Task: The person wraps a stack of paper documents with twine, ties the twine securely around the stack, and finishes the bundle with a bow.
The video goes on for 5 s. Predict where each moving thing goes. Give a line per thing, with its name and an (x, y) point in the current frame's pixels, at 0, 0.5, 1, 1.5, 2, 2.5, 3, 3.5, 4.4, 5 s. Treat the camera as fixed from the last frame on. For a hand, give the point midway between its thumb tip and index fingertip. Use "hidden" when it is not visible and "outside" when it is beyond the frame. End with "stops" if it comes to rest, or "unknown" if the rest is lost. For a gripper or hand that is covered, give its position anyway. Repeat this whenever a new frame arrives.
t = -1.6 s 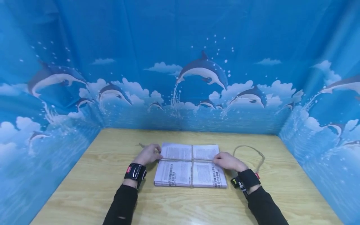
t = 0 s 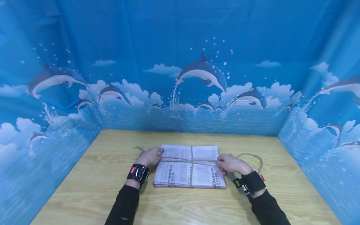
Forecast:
left hand: (163, 152) (159, 152) (160, 147) (158, 156) (159, 158) (166, 162) (164, 161) (158, 161) (158, 147) (163, 148)
right hand: (217, 166) (212, 162) (211, 172) (215, 164) (216, 161) (215, 161) (214, 161) (219, 158) (216, 145) (213, 146)

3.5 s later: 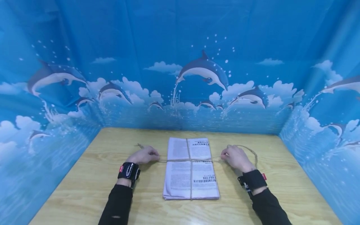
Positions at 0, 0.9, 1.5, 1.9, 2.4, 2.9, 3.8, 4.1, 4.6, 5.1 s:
left hand: (159, 159) (159, 146) (164, 147) (165, 152) (166, 146) (178, 140) (188, 146) (187, 147) (186, 149) (185, 150)
right hand: (220, 157) (216, 144) (214, 144) (208, 142) (198, 142) (186, 147) (188, 147) (188, 146) (190, 143) (189, 142)

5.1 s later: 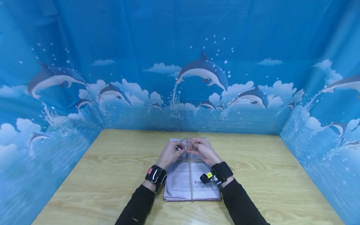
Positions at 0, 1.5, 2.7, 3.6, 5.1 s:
left hand: (185, 151) (179, 144) (158, 136) (145, 151) (169, 159)
right hand: (189, 143) (202, 138) (213, 137) (214, 140) (213, 156)

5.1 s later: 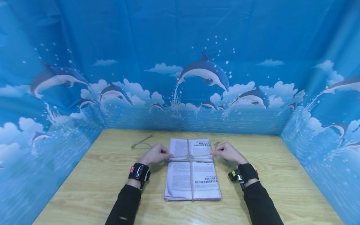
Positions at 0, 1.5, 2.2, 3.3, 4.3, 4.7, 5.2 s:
left hand: (170, 159) (165, 159) (166, 151) (179, 144) (182, 142) stops
right hand: (214, 156) (213, 160) (214, 163) (208, 140) (191, 125) (183, 136) (186, 139)

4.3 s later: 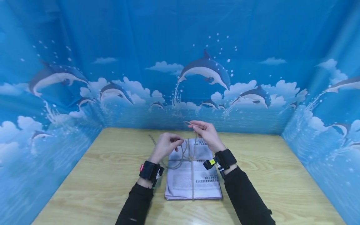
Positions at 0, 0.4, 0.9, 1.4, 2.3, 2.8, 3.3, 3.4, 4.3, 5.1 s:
left hand: (183, 141) (183, 141) (183, 140) (185, 140) (179, 142) (183, 144) (172, 136) (170, 134) (177, 140) (185, 154)
right hand: (191, 125) (184, 135) (187, 138) (187, 140) (191, 138) (191, 138) (193, 138) stops

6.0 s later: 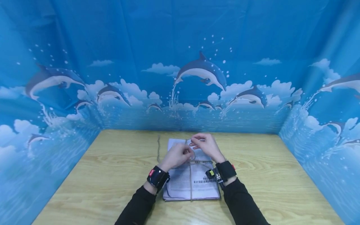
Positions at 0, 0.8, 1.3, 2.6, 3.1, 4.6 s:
left hand: (192, 154) (188, 141) stops
right hand: (190, 139) (193, 147) (195, 166) (194, 156) (189, 158) (192, 159)

